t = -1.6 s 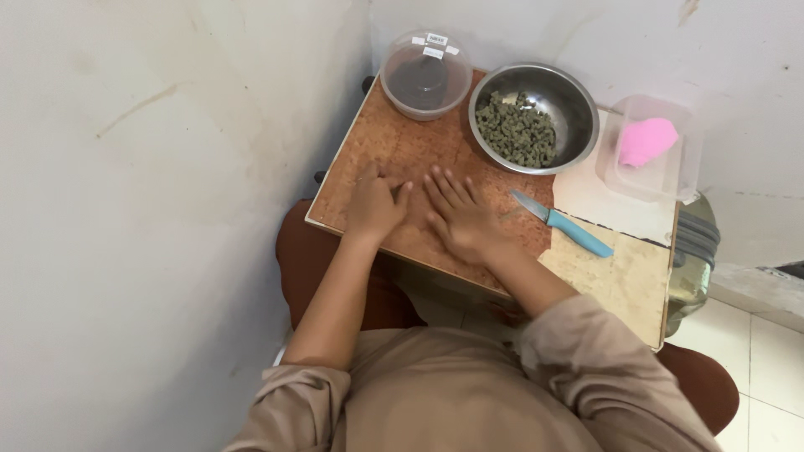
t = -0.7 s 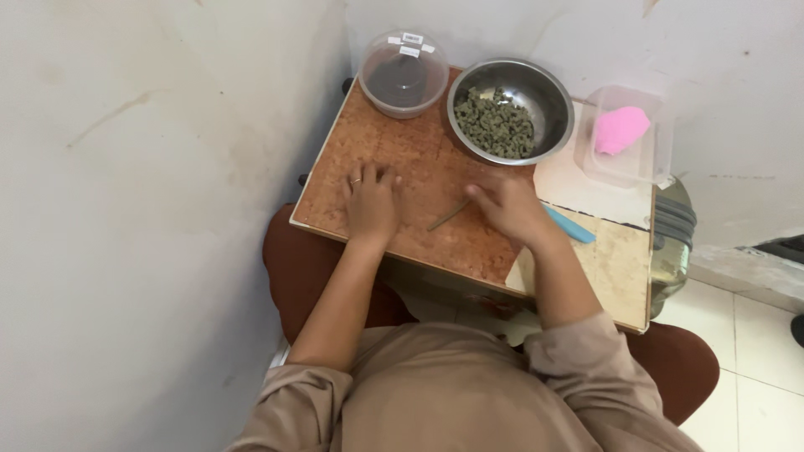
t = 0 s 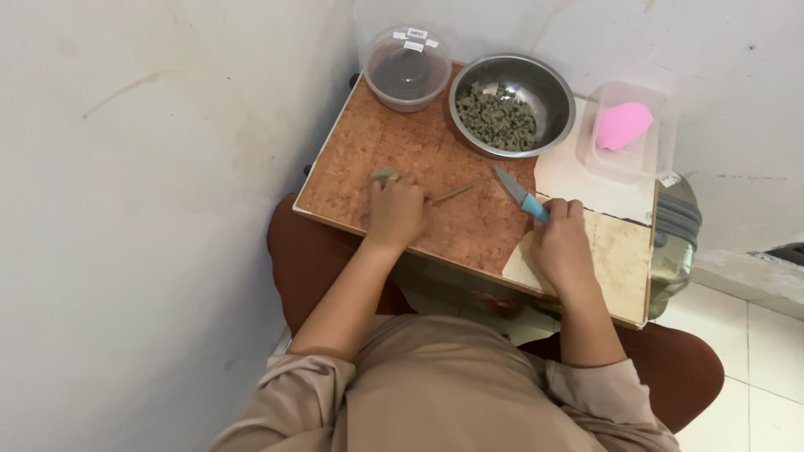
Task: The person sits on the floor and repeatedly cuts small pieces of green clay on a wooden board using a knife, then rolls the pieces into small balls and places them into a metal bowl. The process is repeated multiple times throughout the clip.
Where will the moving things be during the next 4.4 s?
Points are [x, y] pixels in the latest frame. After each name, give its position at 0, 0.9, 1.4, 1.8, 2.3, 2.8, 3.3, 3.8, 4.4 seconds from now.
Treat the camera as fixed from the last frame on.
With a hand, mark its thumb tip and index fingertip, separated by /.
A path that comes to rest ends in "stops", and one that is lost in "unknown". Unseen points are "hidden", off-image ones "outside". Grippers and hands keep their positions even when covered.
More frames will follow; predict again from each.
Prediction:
blue-handled knife: [530, 205] [475, 201] [475, 207] [477, 199] [472, 194] [464, 195] [470, 207] [470, 208] [476, 206]
left hand: [429, 202]/[427, 198] [454, 191]/[453, 188] [454, 191]/[452, 190] [450, 191]/[452, 185] [446, 193]/[449, 181] [443, 190]/[446, 181] [445, 189]/[447, 184] stops
right hand: [537, 219]/[545, 207] [482, 225]/[480, 193] [478, 238]/[481, 200] [481, 223]/[484, 191] [474, 215]/[477, 185] [468, 218]/[467, 183] [472, 233]/[472, 197] [476, 231]/[477, 197] [481, 234]/[486, 198]

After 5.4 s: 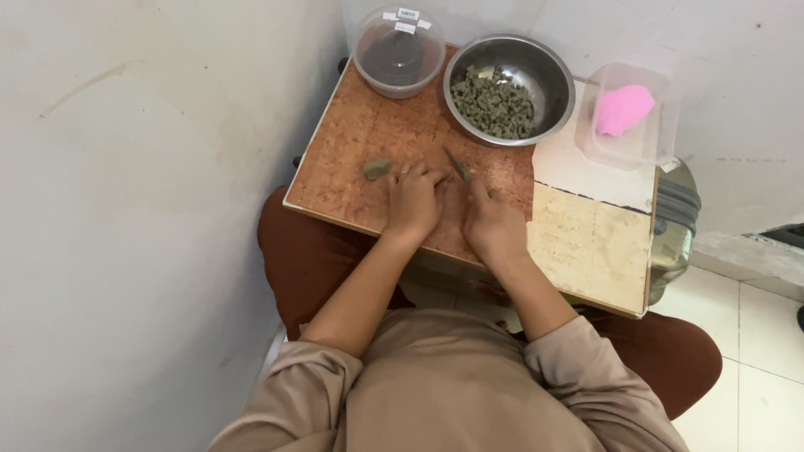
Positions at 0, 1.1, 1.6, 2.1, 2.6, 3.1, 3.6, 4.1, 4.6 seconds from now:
blue-handled knife: [469, 182] [465, 194] [470, 206] [469, 205] [474, 192] [468, 183] [462, 186] [469, 197] [469, 202]
right hand: [472, 200]/[472, 173] [472, 218]/[469, 182] [473, 231]/[474, 196] [479, 232]/[478, 198] [479, 220]/[479, 186] [472, 204]/[473, 174] [470, 210]/[466, 173] [473, 225]/[473, 187] [473, 227]/[476, 196]

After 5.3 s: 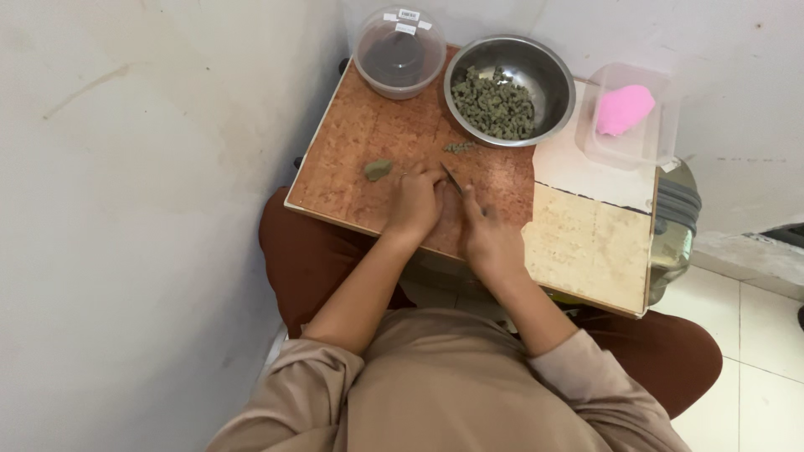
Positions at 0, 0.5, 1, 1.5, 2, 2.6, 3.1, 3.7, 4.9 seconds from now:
blue-handled knife: [466, 197] [466, 203] [465, 205] [507, 188] [498, 192] [476, 207] [542, 153] [497, 194] [464, 208]
green clay lump: [377, 168] [377, 168] [377, 168] [377, 168] [377, 168] [377, 168] [377, 168] [384, 170] [438, 187]
chopped green clay bits: [459, 147] [459, 147] [459, 147] [459, 147] [471, 174] [458, 191] hidden hidden hidden
left hand: [441, 182]/[444, 176] [441, 181]/[440, 176] [438, 181]/[437, 181] [444, 155]/[441, 153] [444, 187]/[466, 159] [455, 186]/[451, 174] [494, 110]/[506, 74] [398, 179]/[388, 156] [436, 188]/[435, 185]
right hand: [470, 223]/[468, 185] [470, 231]/[470, 194] [469, 230]/[472, 198] [509, 204]/[514, 179] [499, 204]/[503, 186] [476, 219]/[481, 200] [542, 165]/[552, 147] [499, 206]/[503, 190] [468, 227]/[468, 203]

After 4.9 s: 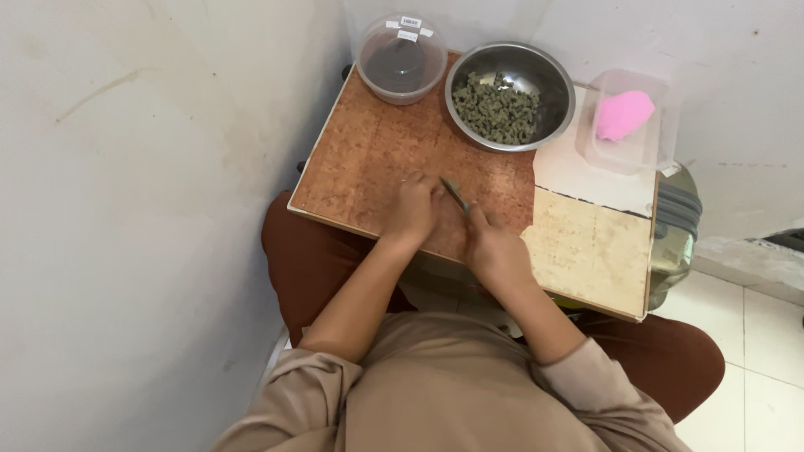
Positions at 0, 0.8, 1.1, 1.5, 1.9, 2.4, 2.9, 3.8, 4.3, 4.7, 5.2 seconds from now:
blue-handled knife: [466, 210] [527, 193] stops
green clay lump: [440, 190] [413, 188] [404, 188] [391, 187] [385, 180] [384, 182] [384, 183] [391, 181] [389, 187] [396, 179] [392, 179]
left hand: [438, 190]/[437, 188] [404, 178]/[405, 172] [395, 180]/[401, 170] [388, 189]/[396, 176] [396, 182]/[391, 172] [397, 171]/[389, 174] [382, 185]/[388, 172] [396, 179]/[393, 174] [399, 198]/[385, 188] [398, 181]/[398, 170] [396, 179]/[398, 160]
right hand: [469, 228]/[470, 205] [532, 200]/[532, 187] [419, 155]/[412, 143] [448, 218]/[443, 172] [417, 188]/[416, 143] [450, 245]/[447, 191] [400, 161]/[404, 114] [404, 168]/[403, 127] [427, 207]/[423, 165] [452, 163]/[442, 141] [535, 208]/[539, 187]

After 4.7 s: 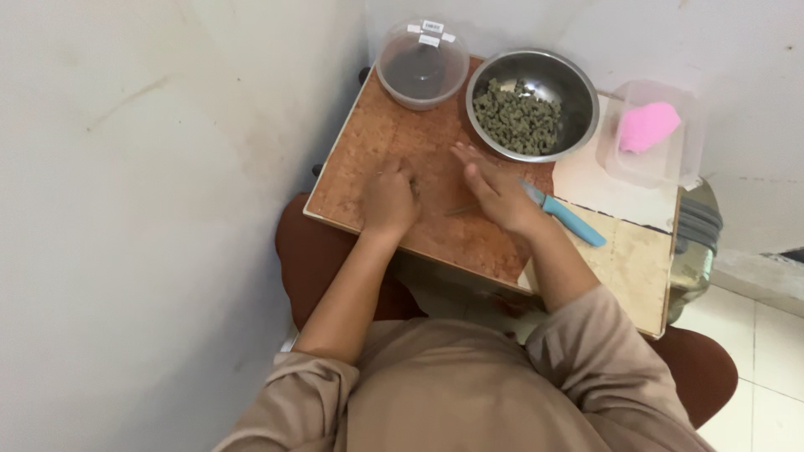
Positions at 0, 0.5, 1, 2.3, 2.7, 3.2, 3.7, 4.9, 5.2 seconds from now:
blue-handled knife: [557, 208] [550, 207] [523, 223] [513, 217] [503, 208] [495, 205] [497, 215] [494, 211] [495, 198]
thin green clay strand: [462, 211] [462, 211] [495, 204] hidden hidden hidden hidden hidden hidden
left hand: [413, 188]/[413, 177] [412, 186]/[414, 166] [493, 205]/[492, 197] [482, 199]/[482, 193] [476, 197]/[478, 191] [473, 197]/[475, 192] [471, 197]/[472, 191] [463, 199]/[472, 191] [461, 197]/[470, 188]
right hand: [470, 173]/[460, 149] [553, 220]/[558, 198] [524, 240]/[530, 217] [512, 241]/[521, 214] [506, 225]/[512, 205] [497, 231]/[502, 199] [500, 238]/[506, 213] [496, 236]/[502, 212] [496, 217]/[501, 197]

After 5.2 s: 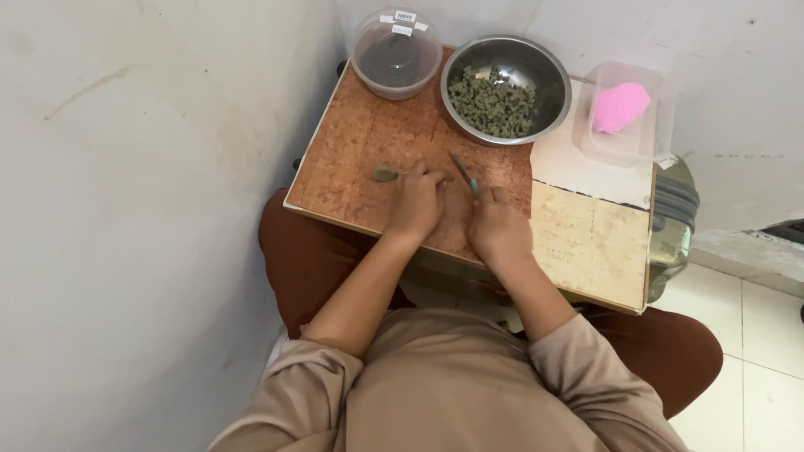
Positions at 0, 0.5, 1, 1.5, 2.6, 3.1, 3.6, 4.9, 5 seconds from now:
blue-handled knife: [474, 185] [466, 186] [466, 190] [469, 198] [466, 198] [463, 199] [497, 189] [482, 176] [506, 158]
chopped green clay bits: [460, 166] [460, 166] [460, 166] [460, 166] [460, 166] [460, 166] [460, 166] [467, 143] [490, 119]
left hand: [440, 185]/[449, 177] [439, 185]/[447, 177] [439, 185]/[447, 177] [439, 182]/[445, 171] [438, 180]/[436, 177] [438, 180]/[435, 178] [443, 155]/[441, 152] [462, 155]/[460, 134] [482, 128]/[485, 106]
right hand: [475, 204]/[480, 183] [470, 204]/[475, 183] [470, 215]/[473, 188] [475, 223]/[480, 200] [471, 220]/[475, 197] [468, 220]/[472, 197] [497, 203]/[507, 189] [482, 195]/[492, 178] [504, 176]/[516, 156]

